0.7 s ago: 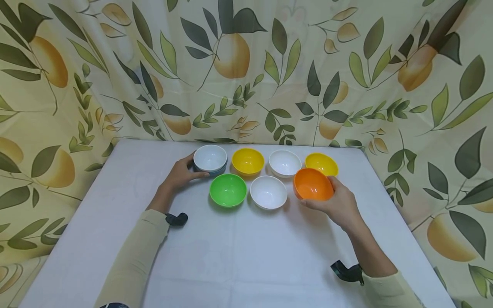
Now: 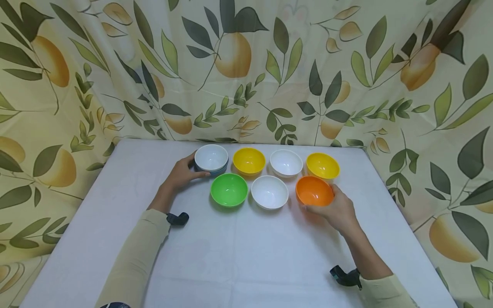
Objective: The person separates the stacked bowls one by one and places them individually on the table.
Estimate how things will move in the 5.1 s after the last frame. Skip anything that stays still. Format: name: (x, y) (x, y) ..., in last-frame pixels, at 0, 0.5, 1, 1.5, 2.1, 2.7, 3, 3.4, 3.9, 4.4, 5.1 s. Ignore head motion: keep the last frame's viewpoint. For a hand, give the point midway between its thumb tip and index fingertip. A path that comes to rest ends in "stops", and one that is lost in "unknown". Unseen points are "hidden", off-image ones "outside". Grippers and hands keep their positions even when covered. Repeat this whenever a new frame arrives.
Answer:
right hand: (322, 194) (324, 198) (323, 196) (325, 195) (333, 189) (327, 182) (315, 174) (293, 168) (274, 158) (256, 152) (233, 146)

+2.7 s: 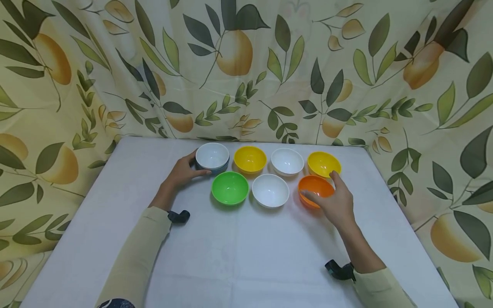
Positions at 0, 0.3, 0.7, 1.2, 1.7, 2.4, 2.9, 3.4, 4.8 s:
right hand: (328, 180) (316, 173) (294, 166) (275, 157) (257, 151) (234, 145) (224, 145) (222, 153) (220, 162)

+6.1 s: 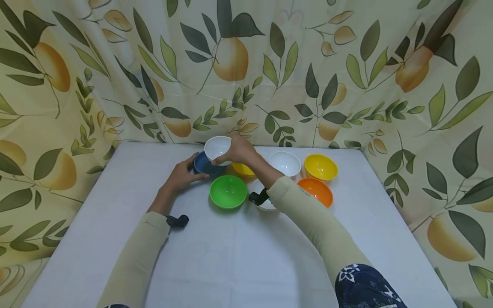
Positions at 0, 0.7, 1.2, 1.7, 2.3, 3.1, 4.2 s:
small white bowl: (219, 149) (238, 150) (254, 154) (267, 161) (289, 173) (327, 185) (356, 196)
right hand: (228, 152) (248, 154) (265, 157) (277, 163) (297, 175) (335, 188) (367, 201)

